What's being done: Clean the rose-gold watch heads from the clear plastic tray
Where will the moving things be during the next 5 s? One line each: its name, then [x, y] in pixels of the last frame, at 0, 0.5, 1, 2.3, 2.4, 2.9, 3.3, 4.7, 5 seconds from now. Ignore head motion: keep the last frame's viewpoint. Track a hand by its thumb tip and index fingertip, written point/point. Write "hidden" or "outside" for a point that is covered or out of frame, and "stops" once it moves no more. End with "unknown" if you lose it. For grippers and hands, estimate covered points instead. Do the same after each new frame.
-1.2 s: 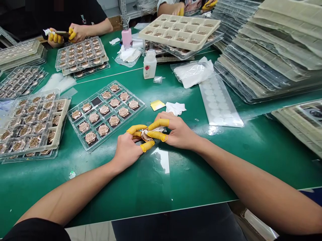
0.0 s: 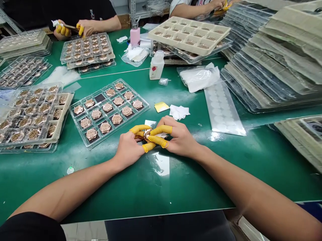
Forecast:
white cleaning wipe: [158, 135] [159, 133] [159, 134] [159, 136] [158, 135] [160, 134] [158, 135] [152, 139] [152, 139]

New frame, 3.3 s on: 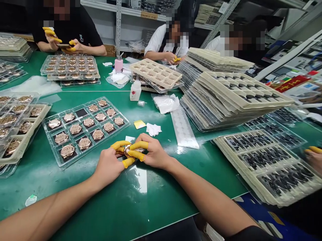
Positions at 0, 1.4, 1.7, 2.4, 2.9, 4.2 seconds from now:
white cleaning wipe: [137, 151] [135, 153] [139, 152] [145, 142] [152, 130] [152, 130]
right hand: [130, 153]/[130, 152] [130, 155]/[129, 154] [132, 153]/[131, 152] [137, 142]/[137, 140] [134, 143]/[137, 135] [139, 150]/[137, 141]

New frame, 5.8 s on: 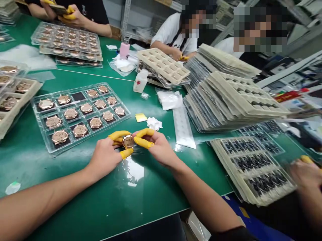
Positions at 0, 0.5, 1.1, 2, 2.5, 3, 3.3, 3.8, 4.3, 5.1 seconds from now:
small yellow pad: [141, 117] [141, 117] [141, 117] [141, 117] [141, 117] [141, 117] [141, 117] [153, 115] [143, 142] [141, 147]
right hand: [132, 143]/[135, 139] [131, 145]/[133, 140] [130, 147]/[133, 141] [133, 144]/[136, 141] [132, 143]/[136, 142] [131, 143]/[135, 142] [143, 129]/[145, 126] [143, 121]/[147, 122] [135, 143]/[139, 141] [146, 148]/[136, 149]

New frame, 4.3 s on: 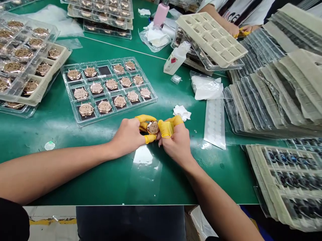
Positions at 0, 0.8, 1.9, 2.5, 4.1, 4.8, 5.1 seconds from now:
rose-gold watch head: [153, 127] [152, 126] [109, 68] [91, 75] [104, 70] stops
rose-gold watch head: [90, 72] [90, 72] [90, 72] hidden [154, 131] [153, 128] [153, 128]
white cleaning wipe: [181, 113] [181, 113] hidden hidden [195, 111] [158, 120] [160, 125]
small yellow pad: [165, 129] [162, 134] [167, 106] stops
left hand: [155, 138]/[156, 124] [153, 138]/[155, 123] [159, 142]/[163, 133] [154, 143]/[157, 140] [156, 141]/[158, 126] [156, 139]/[156, 123] [155, 139]/[157, 124]
right hand: [156, 128]/[162, 127] [170, 135]/[160, 134] [116, 73]/[117, 65] [95, 79]/[95, 69] [204, 108]/[207, 104] [158, 131]/[155, 131] [154, 131]/[154, 130]

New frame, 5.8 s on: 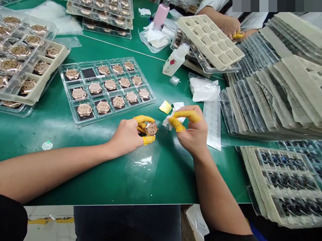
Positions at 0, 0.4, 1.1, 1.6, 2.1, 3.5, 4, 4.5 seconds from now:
white cleaning wipe: [169, 121] [168, 116] [168, 119] [177, 122] [201, 118] [185, 49] [194, 47] [205, 44]
right hand: [168, 117]/[171, 116] [169, 118]/[173, 112] [170, 120]/[176, 119] [178, 126]/[184, 123] [214, 100]/[208, 108] [183, 48]/[186, 48] unknown

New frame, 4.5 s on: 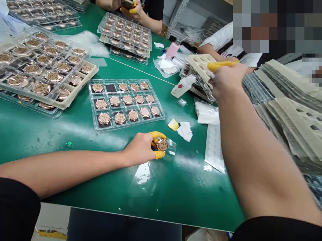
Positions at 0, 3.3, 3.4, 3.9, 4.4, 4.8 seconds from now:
rose-gold watch head: [163, 144] [161, 137] [162, 138] [168, 144] [163, 138] [162, 134]
white cleaning wipe: [211, 75] [185, 128] stops
clear sheet of round protective stickers: hidden [252, 172] [274, 174] [205, 208] [149, 174] [149, 174]
left hand: [162, 155]/[165, 141] [165, 151]/[164, 134] [165, 152]/[164, 135] [173, 162]/[172, 140] [167, 149]/[166, 133] [170, 148]/[163, 129]
right hand: [208, 65]/[203, 67] [287, 186]/[285, 183] outside [200, 157]/[192, 137] [168, 141]/[171, 125] [170, 146]/[174, 131]

